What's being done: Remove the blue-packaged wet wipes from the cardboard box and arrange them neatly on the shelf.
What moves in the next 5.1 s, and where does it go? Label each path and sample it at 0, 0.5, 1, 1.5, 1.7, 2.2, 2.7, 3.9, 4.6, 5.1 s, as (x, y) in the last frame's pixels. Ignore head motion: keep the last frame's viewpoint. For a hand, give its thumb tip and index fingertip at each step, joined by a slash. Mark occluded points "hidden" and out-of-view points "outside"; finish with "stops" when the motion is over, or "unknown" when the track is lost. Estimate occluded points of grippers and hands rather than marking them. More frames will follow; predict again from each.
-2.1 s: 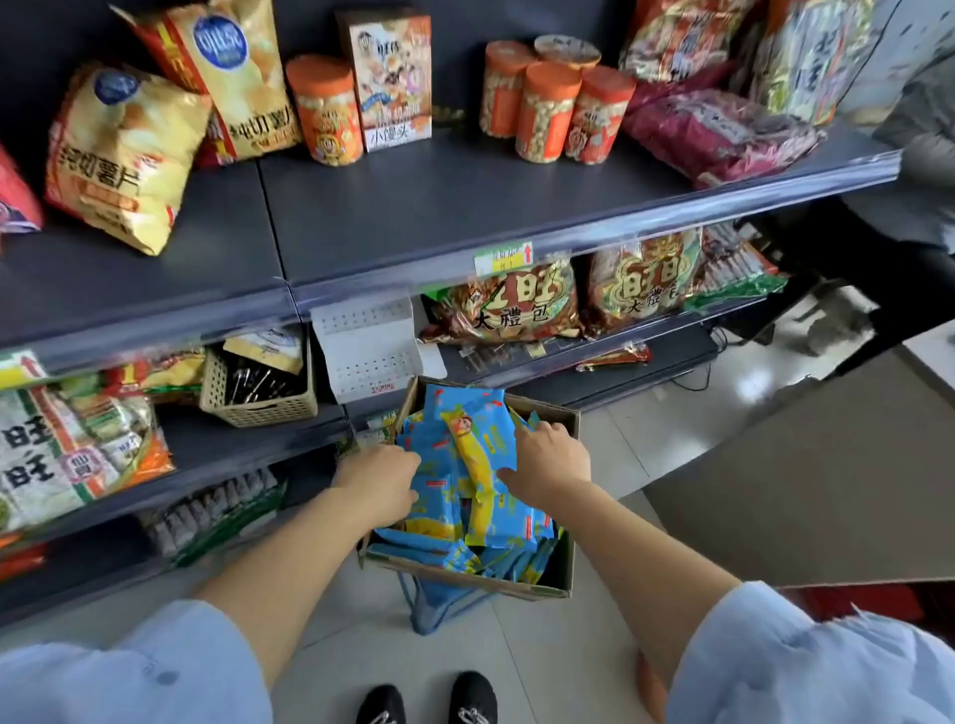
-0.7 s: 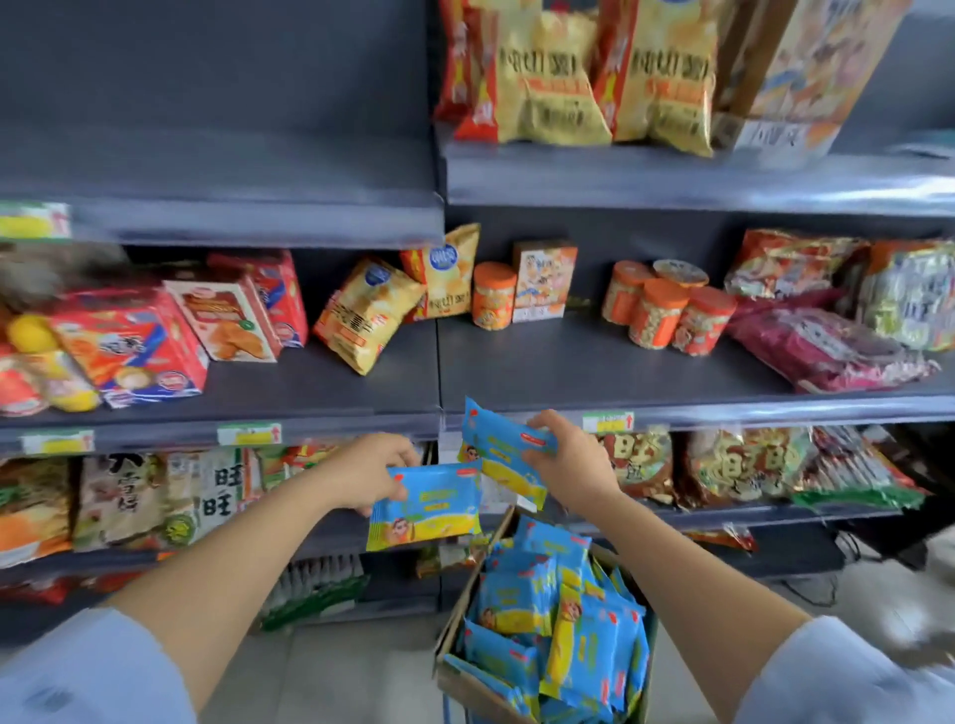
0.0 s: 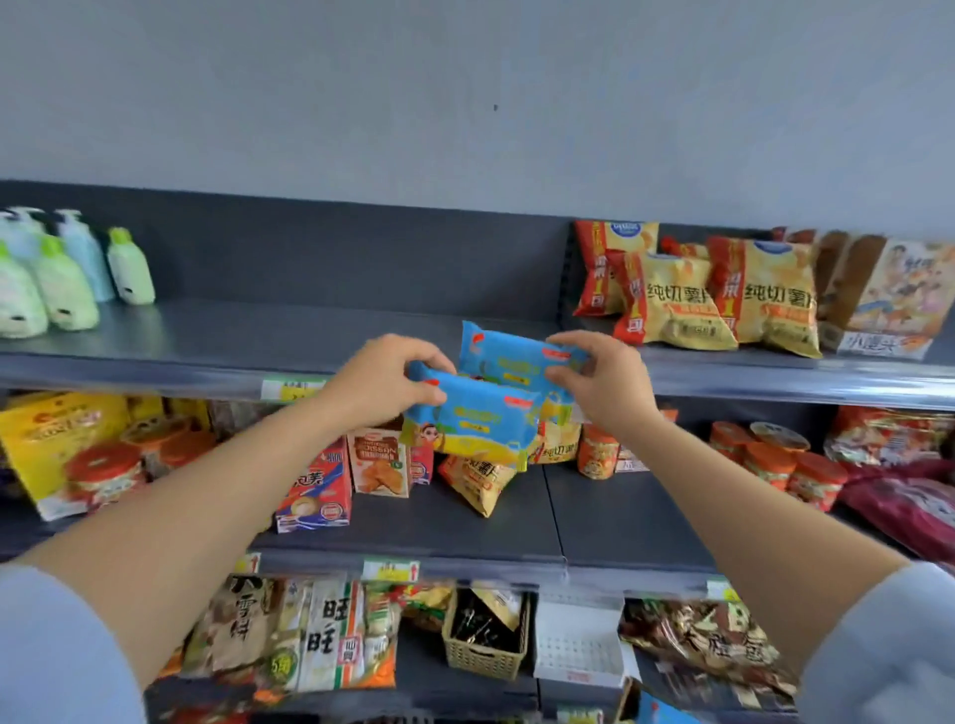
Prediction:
blue wet wipes pack: (472, 419) (460, 315) (463, 311) (458, 312) (460, 312) (470, 305) stops
blue wet wipes pack: (519, 367) (510, 297) (496, 295) (484, 294) (484, 292) (488, 287) (510, 299) (505, 297) hidden hidden
left hand: (442, 398)/(455, 378) (434, 295)/(444, 284) (448, 292)/(453, 284) (444, 291)/(449, 282) (445, 290)/(450, 283) (450, 288)/(455, 276) (457, 299)/(464, 278) (445, 303)/(457, 262) (454, 309)/(452, 293) (480, 383)/(471, 366)
right hand: (549, 367)/(549, 340) (532, 291)/(530, 274) (514, 287)/(510, 278) (507, 290)/(509, 282) (506, 286)/(507, 282) (510, 284)/(506, 280) (519, 288)/(503, 281) (504, 306)/(508, 276) (530, 322)/(538, 291) (578, 405)/(584, 373)

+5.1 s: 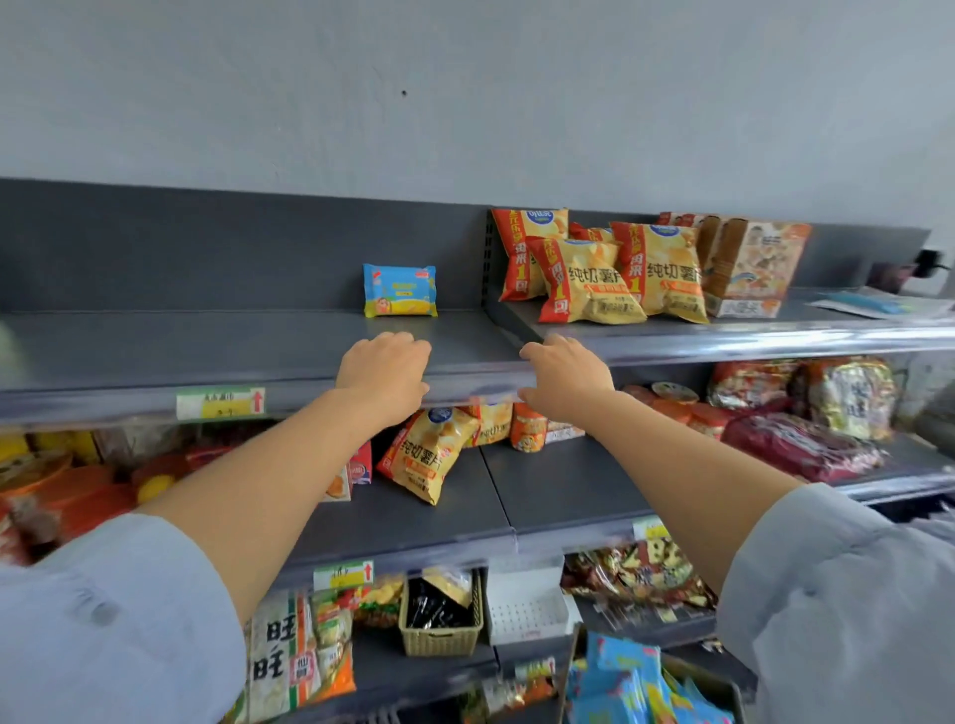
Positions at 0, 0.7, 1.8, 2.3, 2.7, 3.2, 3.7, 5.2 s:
blue wet wipes pack: (609, 696) (609, 696) (618, 712) (632, 706) (600, 653) (504, 546) (399, 416) (385, 306)
blue wet wipes pack: hidden outside outside (708, 723) (692, 645) (608, 515) (471, 368) (414, 276)
left hand: (429, 373)/(418, 357) (598, 580)/(588, 560) outside/(590, 685) (617, 700)/(605, 684) (590, 649)/(585, 612) (476, 525)/(480, 508) (371, 390)/(377, 373) (366, 288)/(369, 277)
right hand: (523, 384)/(524, 353) (689, 600)/(680, 566) outside outside (686, 653)/(688, 625) (603, 496)/(581, 467) (491, 354)/(496, 331) (433, 279)/(432, 264)

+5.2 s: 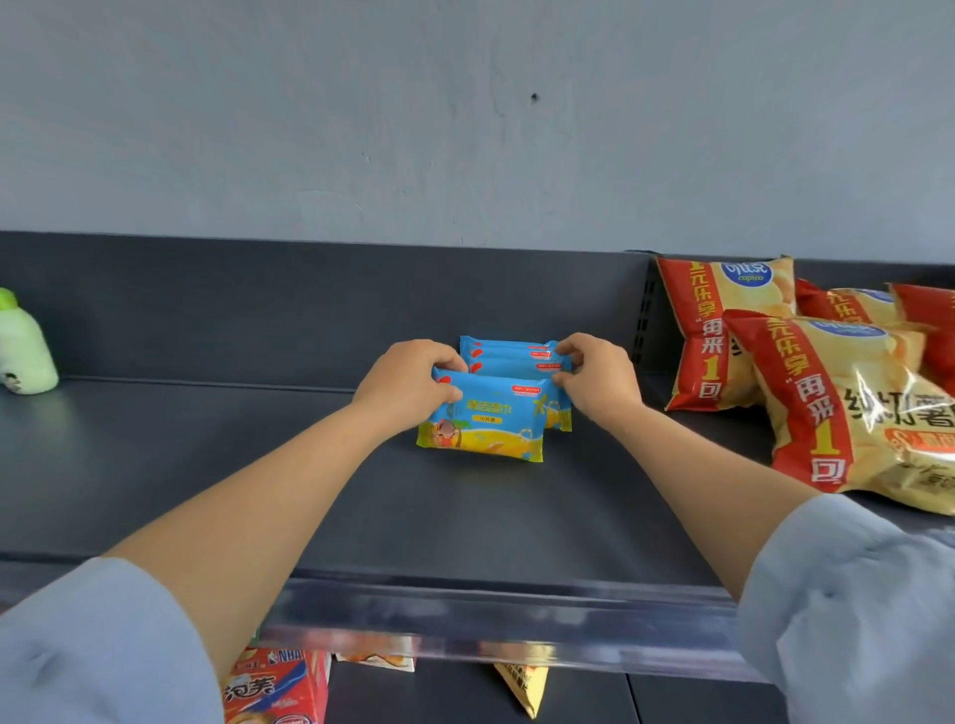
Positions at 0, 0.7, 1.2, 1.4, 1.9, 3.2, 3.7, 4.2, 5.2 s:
blue wet wipes pack: (483, 417) (505, 401) (510, 395) (510, 394) (511, 391) (504, 372) stops
blue wet wipes pack: (533, 382) (526, 363) (525, 357) (524, 357) (525, 353) hidden hidden hidden hidden
left hand: (458, 387)/(464, 370) (467, 377)/(480, 357) (476, 384)/(487, 348) (476, 383)/(486, 347) (476, 393)/(483, 344) outside/(527, 619) outside outside outside
right hand: (560, 370)/(560, 345) (565, 363)/(559, 343) (568, 359)/(556, 343) (569, 357)/(559, 345) (578, 383)/(567, 344) outside/(733, 624) outside outside outside

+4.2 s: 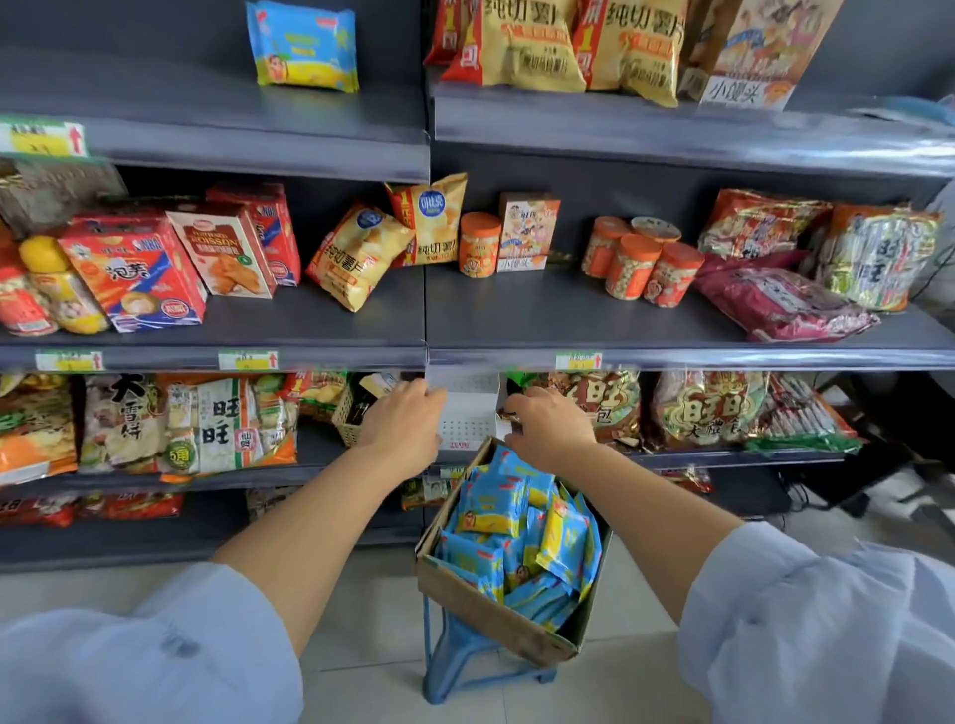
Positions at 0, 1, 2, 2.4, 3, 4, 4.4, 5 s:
blue wet wipes pack: (491, 503) (495, 508) (423, 425) (312, 318) (146, 79) (244, 39) (273, 52) (292, 54)
blue wet wipes pack: (522, 472) (516, 471) (482, 404) (374, 287) (244, 63) (318, 46) (326, 47) (320, 27)
left hand: (439, 431)/(439, 395) (482, 522)/(487, 475) (418, 421)/(418, 402) (299, 298)/(307, 285) (129, 54)/(127, 21) (233, 14)/outside (237, 26)/(258, 5) (262, 37)/(272, 9)
right hand: (509, 429)/(508, 405) (516, 481)/(519, 470) (498, 379)/(489, 380) (395, 262)/(385, 260) (270, 35)/(261, 25) (325, 17)/(321, 12) (331, 32)/(328, 15) (352, 38)/(336, 19)

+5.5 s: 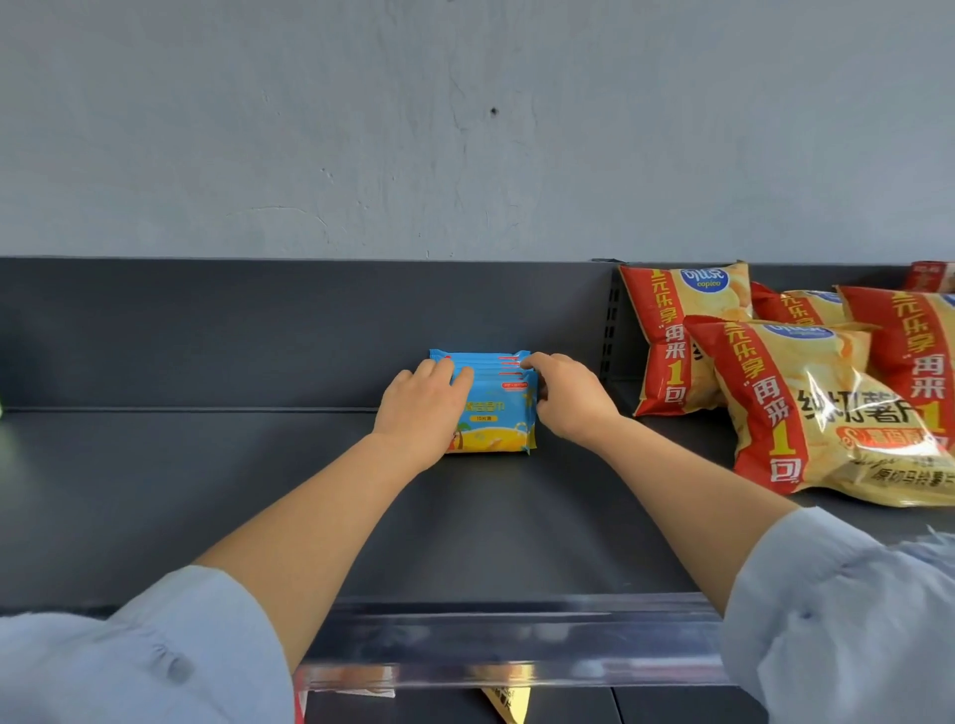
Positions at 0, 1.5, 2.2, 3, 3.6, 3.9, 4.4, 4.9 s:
blue wet wipes pack: (485, 417) (477, 390) stops
left hand: (448, 414)/(461, 364) outside outside outside outside outside outside outside
right hand: (545, 400)/(525, 358) outside outside outside outside outside outside outside

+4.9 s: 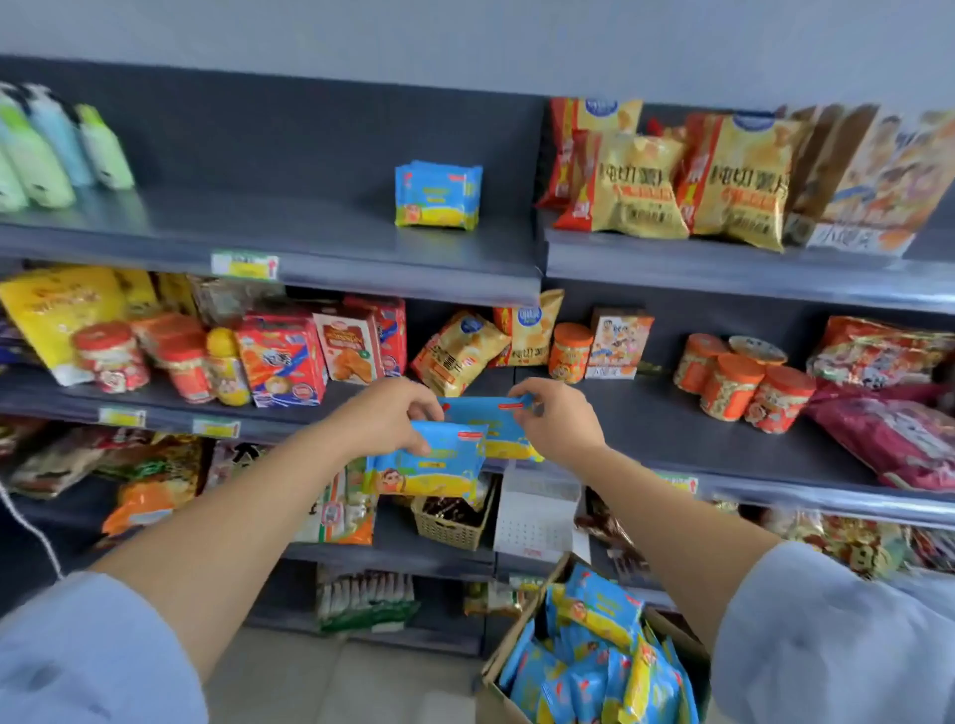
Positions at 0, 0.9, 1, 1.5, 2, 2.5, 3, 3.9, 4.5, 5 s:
blue wet wipes pack: (427, 458) (336, 232) (348, 215) (390, 190) (406, 199) (428, 204) stops
blue wet wipes pack: (492, 427) (386, 202) (396, 183) (435, 176) (436, 170) (440, 168) (446, 170) hidden hidden hidden
left hand: (432, 456)/(443, 426) (356, 228)/(364, 208) (364, 212)/(371, 193) (396, 190)/(402, 173) (411, 191)/(419, 179) (414, 202)/(432, 170) (413, 207)/(429, 166) (393, 235)/(398, 199) (435, 387)/(449, 346) (531, 538)/(543, 502)
right hand: (520, 405)/(509, 392) (436, 205)/(436, 193) (440, 191)/(441, 177) (461, 182)/(465, 172) (466, 190)/(472, 178) (470, 192)/(473, 178) (473, 200)/(474, 173) (472, 233)/(482, 201) (533, 398)/(548, 363) (615, 570)/(612, 540)

